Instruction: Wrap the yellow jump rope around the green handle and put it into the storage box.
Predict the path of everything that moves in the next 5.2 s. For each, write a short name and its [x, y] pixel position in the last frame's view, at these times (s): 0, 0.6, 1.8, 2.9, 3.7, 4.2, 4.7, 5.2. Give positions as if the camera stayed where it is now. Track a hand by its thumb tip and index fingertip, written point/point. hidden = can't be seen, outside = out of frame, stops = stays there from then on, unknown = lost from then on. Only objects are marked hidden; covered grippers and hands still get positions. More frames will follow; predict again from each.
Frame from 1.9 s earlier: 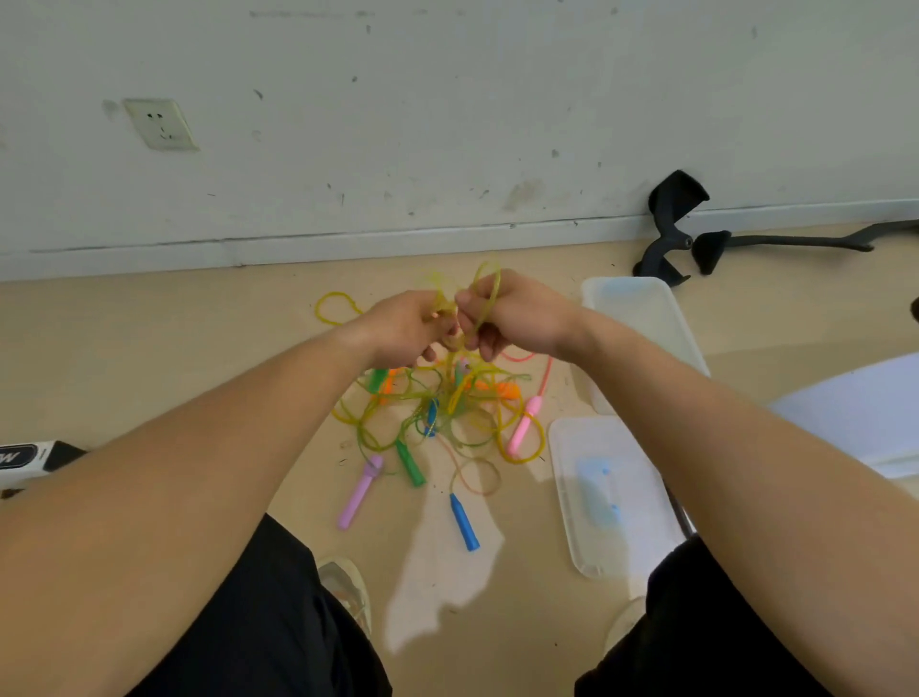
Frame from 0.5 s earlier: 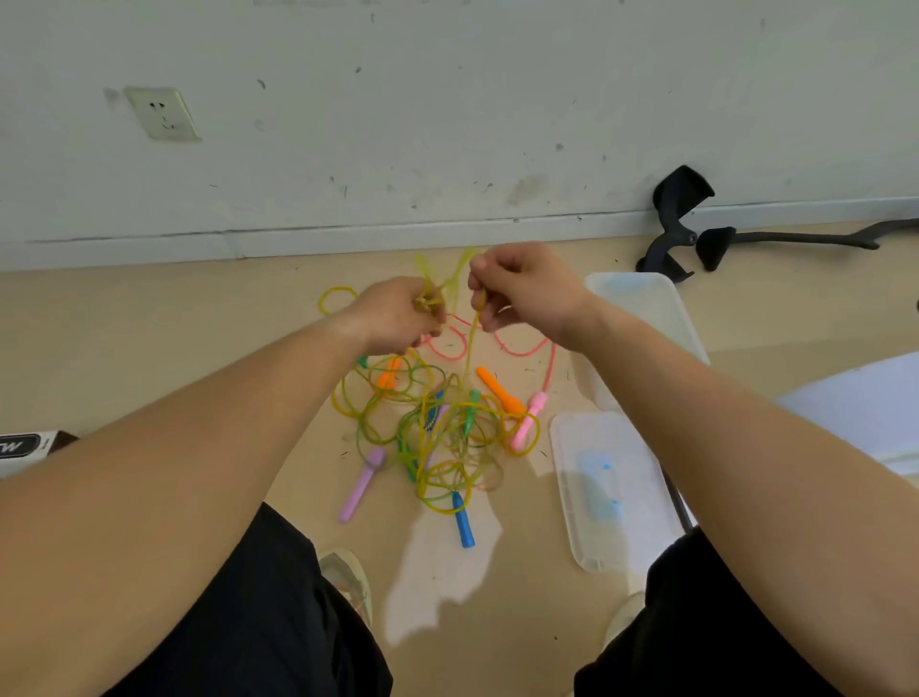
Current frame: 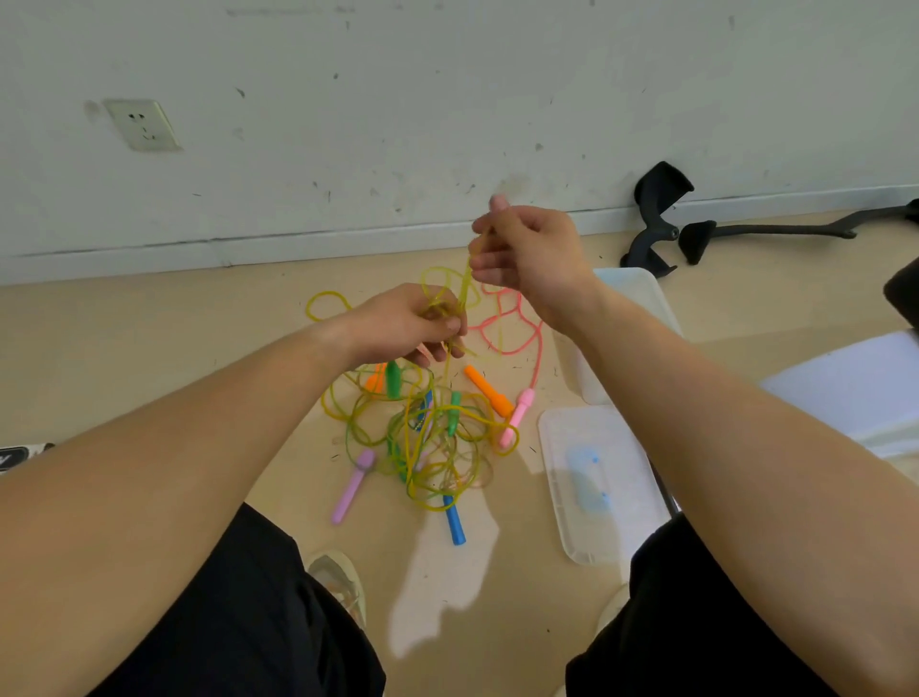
yellow jump rope with green handles: [448, 323] [393, 297] [462, 334] [411, 387] [408, 376] [468, 352] [457, 338] [465, 336]
left hand: [456, 322]/[460, 332] [386, 237]/[396, 254] [491, 337]/[490, 328] [417, 373]/[413, 347] [393, 310]/[421, 290] [436, 278]/[429, 289] [476, 330]/[475, 340] [482, 339]/[492, 327]
right hand: [497, 198]/[479, 238] [443, 342]/[435, 347] [486, 249]/[488, 248] [512, 299]/[507, 334] [448, 321]/[430, 340] [463, 289]/[453, 318] [496, 267]/[478, 305] [533, 246]/[519, 275]

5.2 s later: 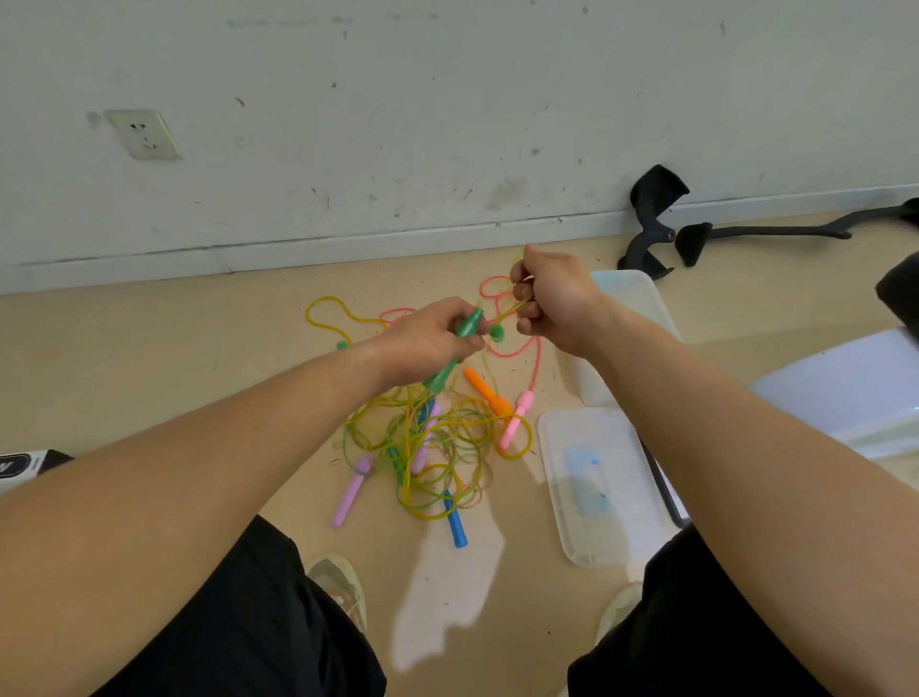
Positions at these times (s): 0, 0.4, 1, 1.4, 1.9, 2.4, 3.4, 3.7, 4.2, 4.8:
yellow jump rope with green handles: [462, 338] [479, 351] [446, 370] [446, 364] [443, 373] [438, 390] [452, 362] [429, 320] [435, 321] [441, 310]
left hand: [478, 341]/[489, 329] [486, 346]/[507, 340] [488, 346]/[489, 359] [476, 340]/[484, 353] [468, 363]/[482, 371] [476, 353]/[488, 370] [481, 325]/[496, 347] [436, 276]/[452, 275] [434, 292]/[438, 271] [446, 297]/[435, 266]
right hand: [528, 249]/[515, 277] [532, 242]/[513, 266] [478, 310]/[464, 333] [471, 317]/[503, 343] [489, 331]/[493, 343] [475, 343]/[491, 337] [493, 303]/[498, 328] [474, 323]/[476, 358] [434, 335]/[427, 345] [437, 353]/[463, 381]

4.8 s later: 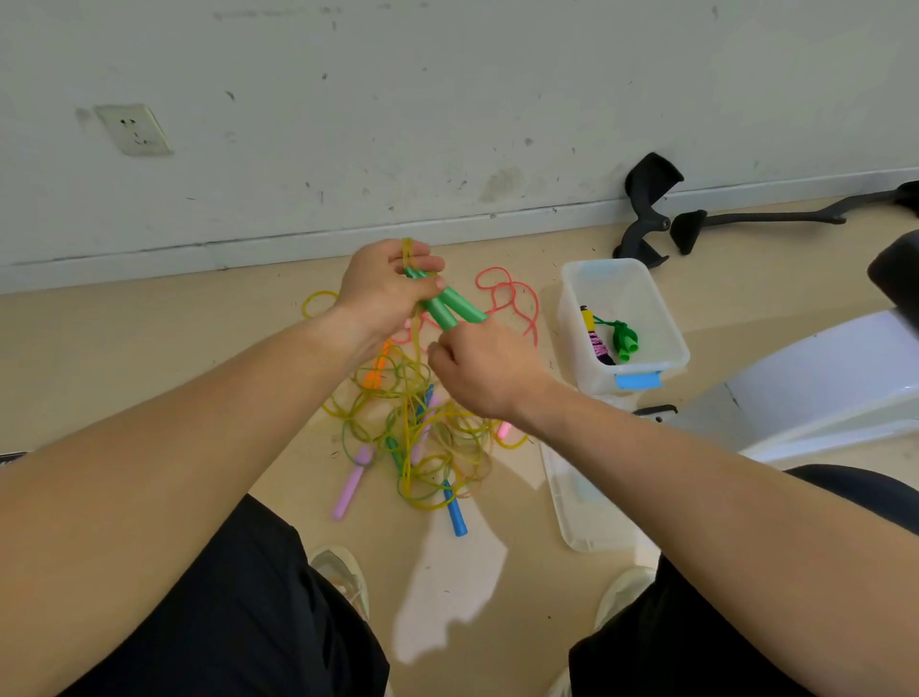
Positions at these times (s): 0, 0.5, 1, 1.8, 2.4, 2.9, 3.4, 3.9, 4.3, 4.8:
yellow jump rope with green handles: [435, 299] [460, 320] [466, 327] [449, 357] [438, 350] [433, 360] [443, 340] [432, 350] [433, 372] [427, 367]
left hand: [440, 286]/[428, 255] [458, 310]/[480, 273] [465, 323]/[489, 283] [454, 348]/[486, 325] [467, 308]/[464, 300] [462, 330]/[458, 307] [465, 311]/[472, 283] [459, 325]/[471, 294] [474, 349]/[475, 322] [471, 343]/[467, 317]
right hand: [432, 342]/[458, 369] [473, 354]/[452, 345] [456, 343]/[441, 351] [469, 317]/[480, 325] [466, 307]/[476, 308] [481, 322]/[472, 323] [496, 310]/[482, 298] [465, 328]/[478, 322] [469, 345]/[489, 339] [475, 324]/[474, 309]

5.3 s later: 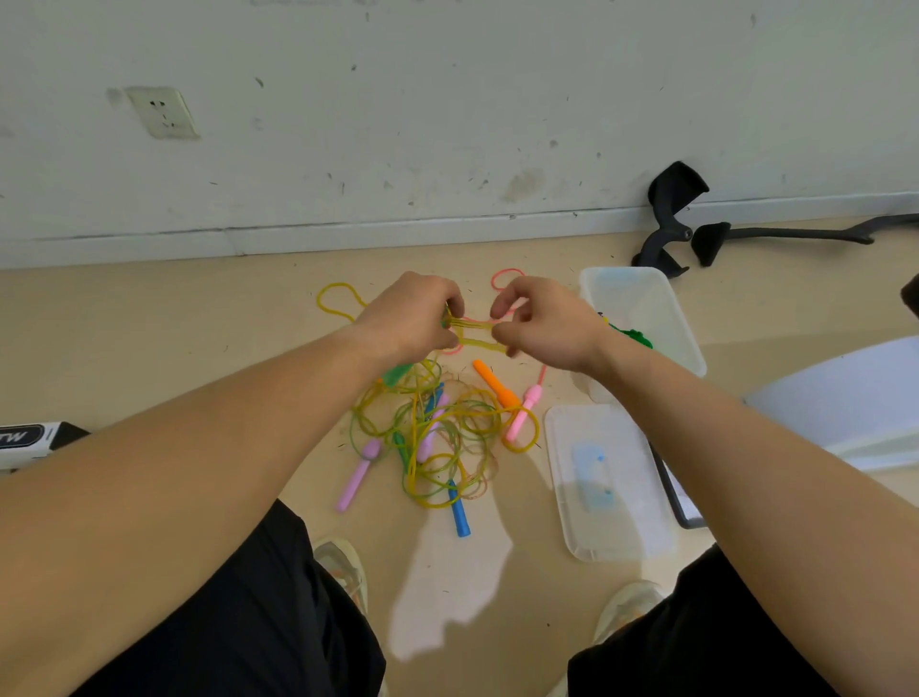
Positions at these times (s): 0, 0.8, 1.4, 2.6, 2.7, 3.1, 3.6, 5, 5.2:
yellow jump rope with green handles: [452, 338] [450, 340] [446, 341] [457, 351] [458, 353] [459, 358] [463, 351] [483, 364] [489, 368]
left hand: [458, 341]/[461, 312] [428, 331]/[437, 313] [415, 339]/[422, 314] [395, 344]/[406, 321] [390, 340]/[402, 319] [385, 337]/[400, 320] [475, 354]/[484, 327] [518, 361]/[533, 331] [525, 361]/[541, 322]
right hand: [497, 333]/[493, 322] [559, 334]/[544, 330] [558, 339]/[578, 343] [614, 374]/[636, 375] [647, 390]/[655, 385] [629, 363]/[649, 379] [598, 422]/[600, 372] [519, 384]/[511, 351] [522, 364]/[509, 356]

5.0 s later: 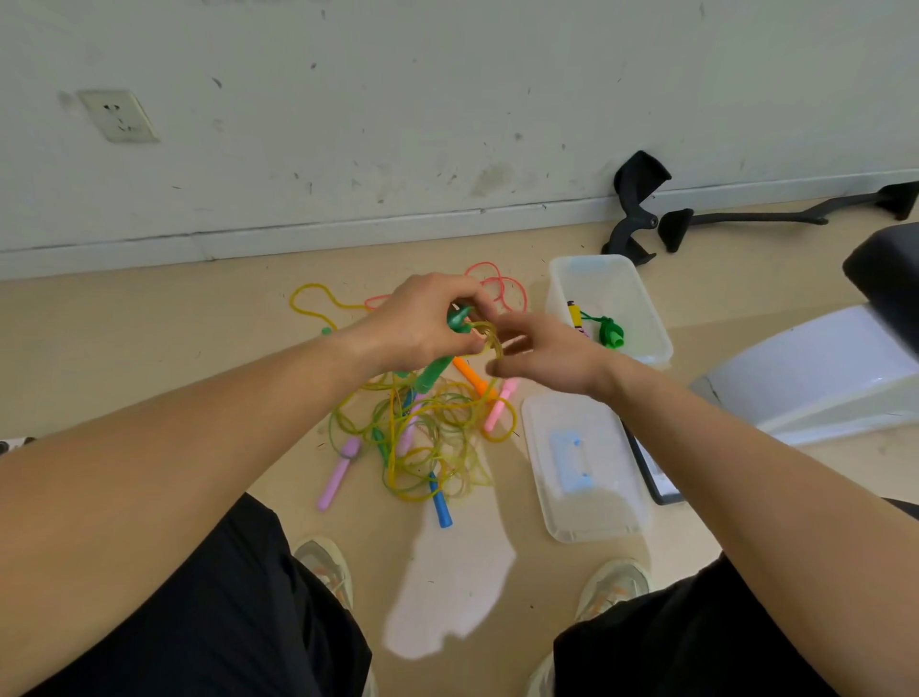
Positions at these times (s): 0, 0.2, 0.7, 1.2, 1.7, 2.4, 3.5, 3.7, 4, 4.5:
yellow jump rope with green handles: [448, 352] [453, 355] [450, 348] [467, 359] [474, 365] [479, 371] [472, 379] [490, 374] [473, 380] [506, 371]
left hand: [481, 347]/[495, 317] [487, 347]/[501, 308] [476, 324]/[473, 293] [473, 326]/[472, 309] [469, 325]/[469, 318] [482, 346]/[473, 335] [463, 360]/[463, 349] [485, 359]/[484, 344] [455, 362]/[453, 356] [488, 357]/[490, 344]
right hand: [484, 369]/[476, 339] [485, 350]/[472, 343] [481, 329]/[482, 347] [480, 357]/[492, 362] [467, 364]/[483, 371] [471, 367]/[504, 377] [501, 320]/[519, 338] [525, 320]/[538, 338] [480, 321]/[490, 337] [539, 292]/[546, 312]

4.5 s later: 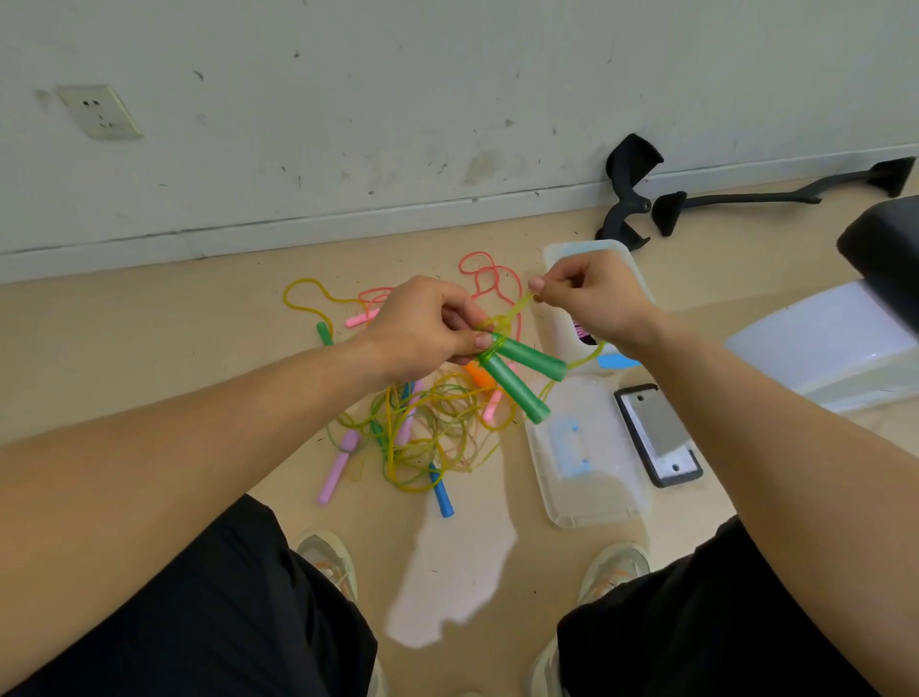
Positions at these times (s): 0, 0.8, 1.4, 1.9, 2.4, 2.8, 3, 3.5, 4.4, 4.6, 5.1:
yellow jump rope with green handles: [503, 359] [453, 285] [488, 333] [474, 281] [471, 327] [497, 324] [501, 303] [460, 287] [501, 325] [508, 308] [465, 283]
left hand: [484, 345]/[485, 332] [438, 280]/[431, 273] [463, 323]/[467, 306] [446, 274]/[440, 266] [458, 301]/[456, 290] [465, 309]/[464, 296] [465, 295]/[461, 285] [437, 274]/[429, 266] [469, 311]/[467, 300] [469, 300]/[466, 291] [436, 273]/[427, 269]
right hand: [533, 278]/[540, 299] [448, 327]/[459, 361] [505, 314]/[506, 318] [478, 311]/[480, 358] [471, 310]/[478, 321] [501, 293]/[521, 301] [504, 290]/[509, 304] [450, 329]/[483, 358] [497, 290]/[511, 314] [509, 271]/[509, 298] [461, 332]/[470, 363]

